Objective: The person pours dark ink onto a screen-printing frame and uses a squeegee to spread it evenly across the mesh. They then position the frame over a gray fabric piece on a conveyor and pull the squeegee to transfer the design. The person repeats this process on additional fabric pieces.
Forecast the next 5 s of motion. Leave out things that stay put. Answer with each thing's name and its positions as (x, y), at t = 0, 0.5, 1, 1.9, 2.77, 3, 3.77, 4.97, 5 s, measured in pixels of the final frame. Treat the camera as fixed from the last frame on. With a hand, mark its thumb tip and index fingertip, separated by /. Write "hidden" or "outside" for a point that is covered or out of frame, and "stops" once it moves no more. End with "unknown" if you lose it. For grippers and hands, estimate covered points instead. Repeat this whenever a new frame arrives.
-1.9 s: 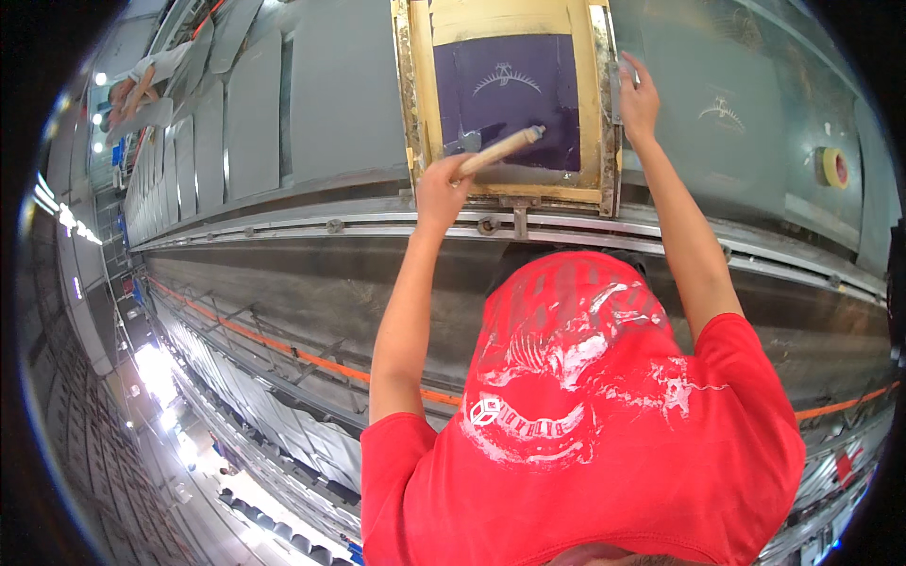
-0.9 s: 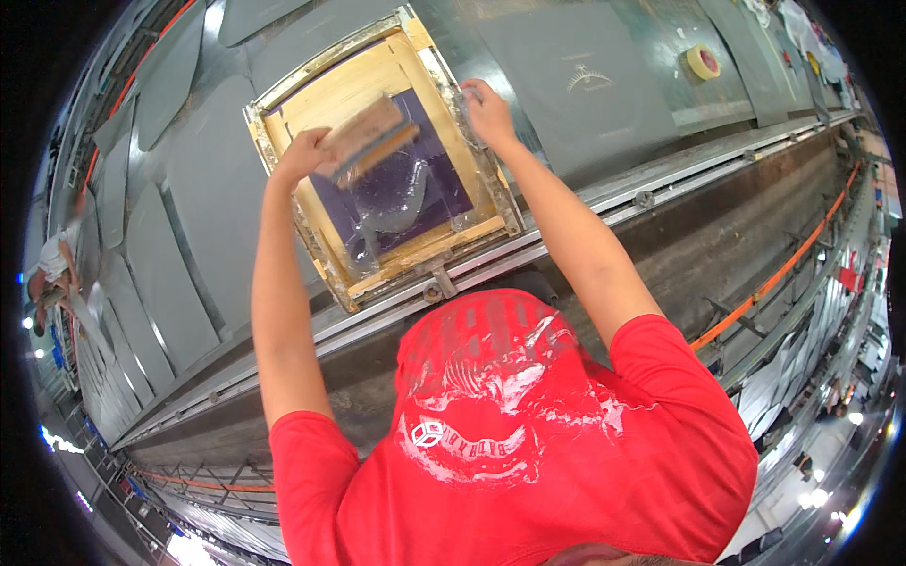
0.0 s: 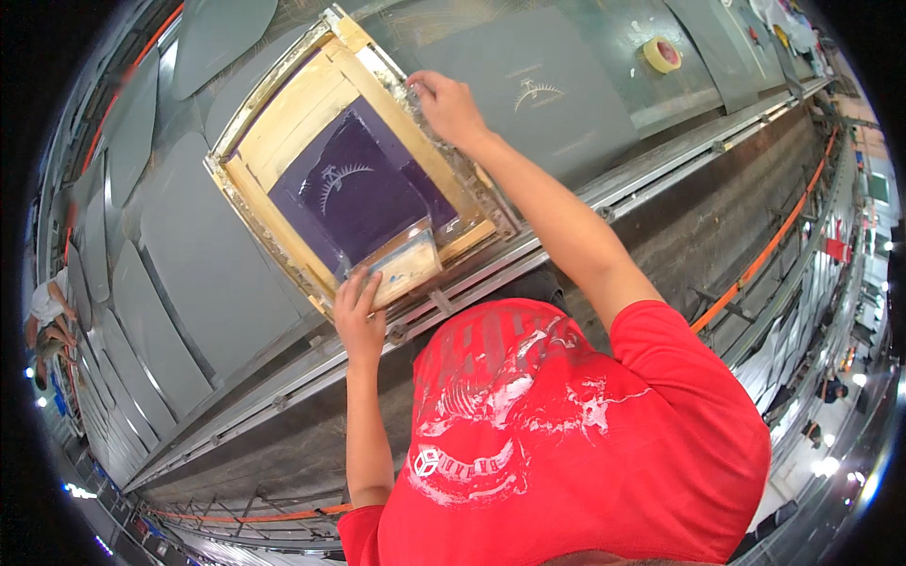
screen-printing frame with purple mesh: (357, 170) (367, 186) (428, 143) (434, 101) (434, 101) (434, 101) (434, 101) (425, 141) (424, 142)
wooden squeegee: (396, 266) (434, 256) (468, 216) (417, 102) (434, 122) (465, 187) (472, 188) (472, 204) (471, 205)
left hand: (376, 308)/(379, 271) (417, 287)/(411, 259) (448, 258)/(446, 223) (386, 133)/(384, 113) (403, 148)/(406, 122) (432, 210)/(439, 183) (435, 210)/(437, 184) (453, 244)/(453, 210) (452, 244)/(452, 211)
right hand: (419, 86)/(411, 84) (486, 52)/(479, 45) (528, 64)/(522, 61) (453, 97)/(439, 67) (476, 117)/(456, 98) (509, 179)/(491, 161) (510, 184)/(502, 156) (515, 60)/(504, 60) (515, 61)/(505, 62)

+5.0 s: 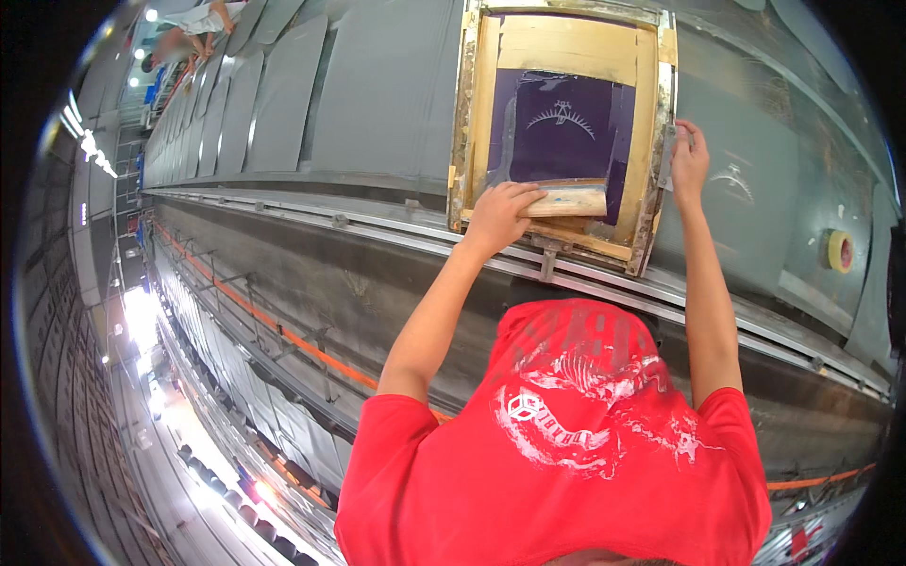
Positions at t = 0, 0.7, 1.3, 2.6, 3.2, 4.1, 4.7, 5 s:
screen-printing frame with purple mesh: (561, 127) (562, 127) (563, 126) (567, 128) (411, 111) (395, 110) stops
wooden squeegee: (561, 200) (546, 222) (583, 122) (568, 185) (414, 166) (404, 103) (394, 152) (408, 92)
left hand: (524, 214)/(543, 190) (513, 221)/(539, 205) (545, 119)/(564, 107) (534, 192)/(553, 171) (381, 183)/(395, 160) (378, 110)/(386, 96) (370, 158)/(381, 145) (388, 101)/(399, 84)
right hand: (682, 127)/(675, 123) (682, 135)/(679, 135) (617, 147)/(617, 123) (685, 127)/(684, 127) (511, 89)/(515, 87) (482, 87)/(500, 80) (422, 170)/(417, 148) (430, 98)/(427, 80)

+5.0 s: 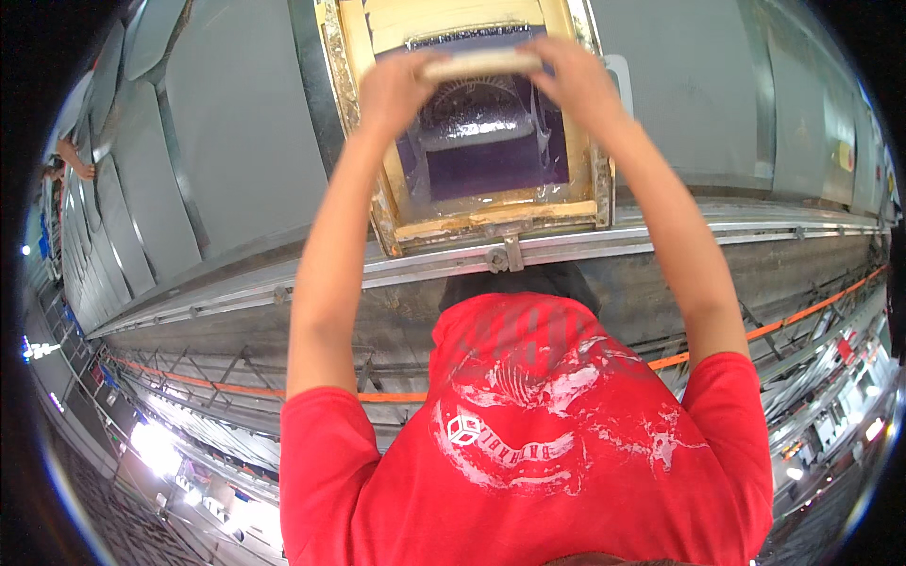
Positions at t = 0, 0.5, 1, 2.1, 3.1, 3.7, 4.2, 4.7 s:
screen-printing frame with purple mesh: (470, 99) (470, 99) (468, 102) (629, 70) (621, 68) (627, 87) (651, 88) (651, 88)
wooden squeegee: (478, 65) (490, 165) (487, 59) (681, 179) (649, 167) (648, 148) (648, 46) (661, 97)
left hand: (432, 82)/(443, 55) (443, 174)/(462, 154) (443, 77)/(452, 48) (665, 186)/(671, 167) (618, 180)/(634, 161) (612, 162)/(630, 142) (620, 43)/(627, 34) (628, 95)/(641, 84)
right hand: (531, 71)/(522, 46) (542, 179)/(534, 150) (613, 57)/(610, 50) (746, 74)/(740, 68) (722, 77)/(720, 68) (716, 77)/(712, 71) (678, 61)/(672, 42) (689, 113)/(687, 93)

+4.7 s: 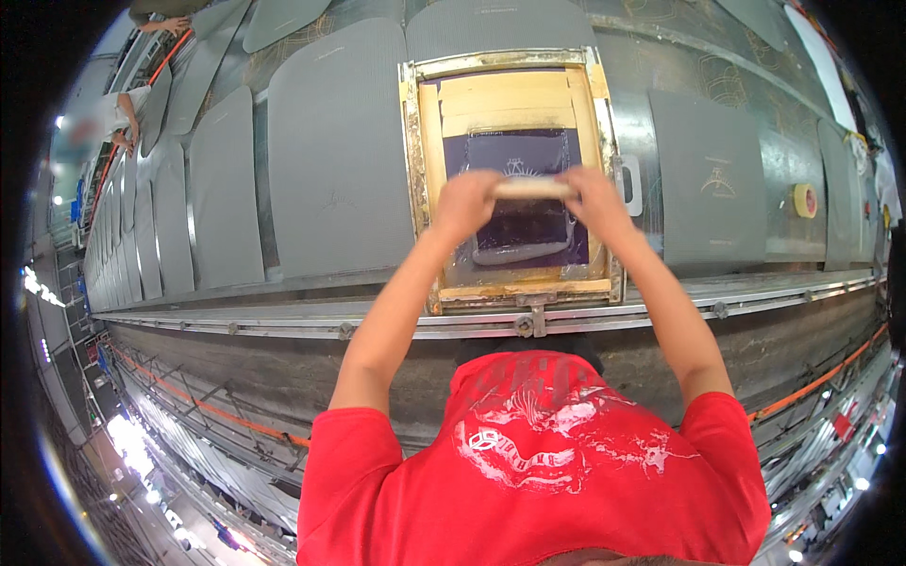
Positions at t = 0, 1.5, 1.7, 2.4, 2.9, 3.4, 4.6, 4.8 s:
wooden squeegee: (529, 188) (539, 251) (539, 249) (536, 255) (535, 250) (525, 266) (507, 161) (506, 192)
left hand: (491, 193)/(505, 179) (511, 270)/(522, 248) (512, 270)/(523, 247) (510, 281)/(520, 253) (510, 276)/(517, 248) (489, 272)/(511, 256) (471, 179)/(489, 158) (467, 211)/(485, 190)
right hand: (569, 199)/(562, 178) (626, 143)/(624, 139) (627, 145)/(624, 141) (613, 154)/(610, 149) (625, 158)/(620, 152) (616, 151)/(615, 145) (624, 156)/(620, 151) (623, 156)/(620, 151)

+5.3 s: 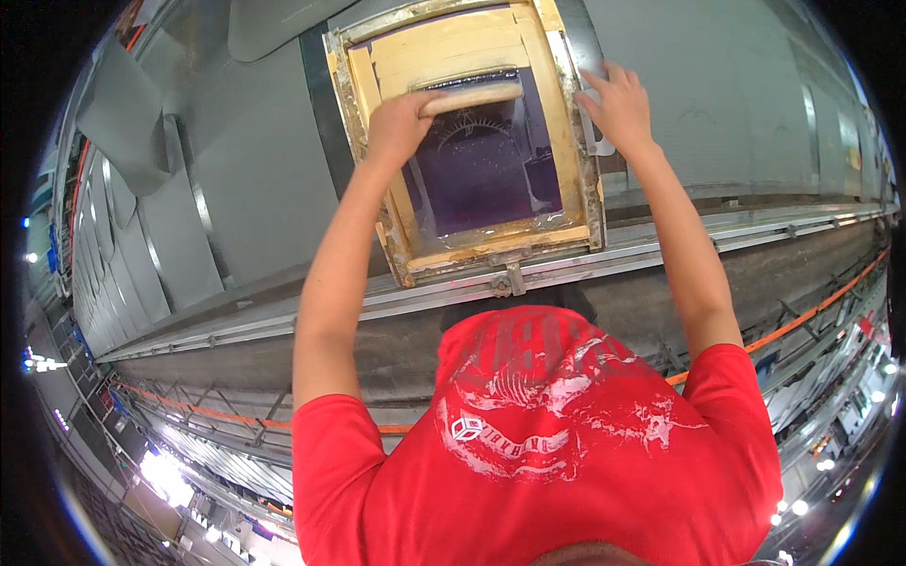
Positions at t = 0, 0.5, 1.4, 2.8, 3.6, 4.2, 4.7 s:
screen-printing frame with purple mesh: (467, 139) (467, 139) (467, 139) (489, 110) (503, 95) (469, 120) (468, 126)
wooden squeegee: (469, 99) (481, 177) (491, 202) (496, 202) (453, 232) (476, 192) (485, 249)
left hand: (430, 118)/(441, 97) (441, 193)/(459, 170) (455, 214)/(467, 192) (462, 246)/(473, 208) (439, 268)/(445, 224) (442, 233)/(447, 198) (451, 275)/(465, 243)
right hand: (582, 90)/(586, 71) (528, 194)/(515, 166) (534, 212)/(528, 181) (595, 81)/(590, 77) (556, 95)/(571, 73) (596, 75)/(587, 69) (593, 75)/(586, 68)

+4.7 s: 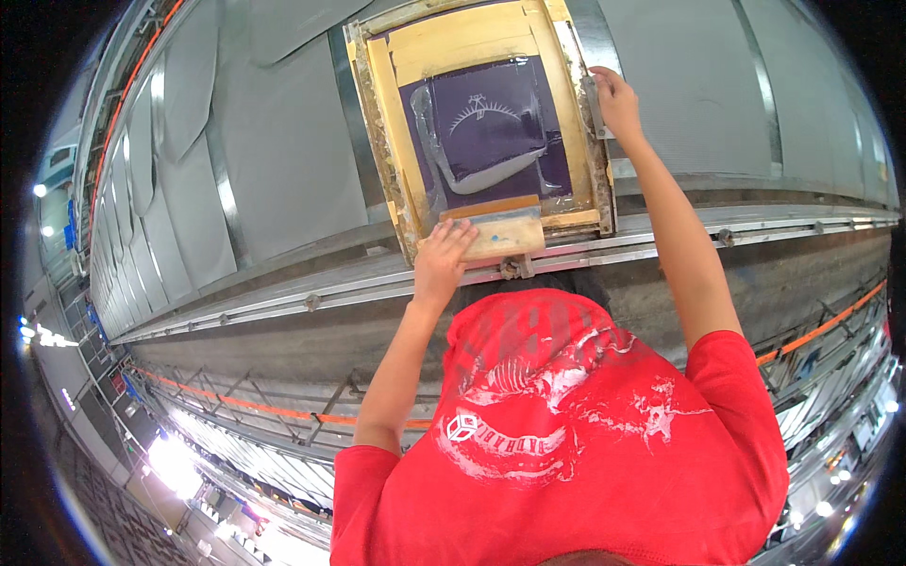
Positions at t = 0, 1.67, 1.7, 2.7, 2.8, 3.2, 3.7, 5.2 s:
screen-printing frame with purple mesh: (481, 120) (476, 111) (476, 111) (319, 160) (309, 160) (321, 157) stops
wooden squeegee: (494, 233) (500, 171) (502, 167) (345, 223) (337, 226) (339, 221) (338, 219) (350, 197)
left hand: (461, 257)/(475, 227) (463, 187)/(476, 163) (462, 186)/(475, 161) (324, 258)/(325, 232) (316, 260)/(317, 234) (314, 248)/(321, 226) (314, 241)/(317, 223) (331, 209)/(328, 196)
right hand: (598, 74)/(592, 68) (571, 137)/(570, 116) (582, 117)/(584, 97) (408, 104)/(408, 102) (394, 106)/(393, 102) (400, 105)/(404, 95) (503, 158)/(508, 137) (189, 550)/outside

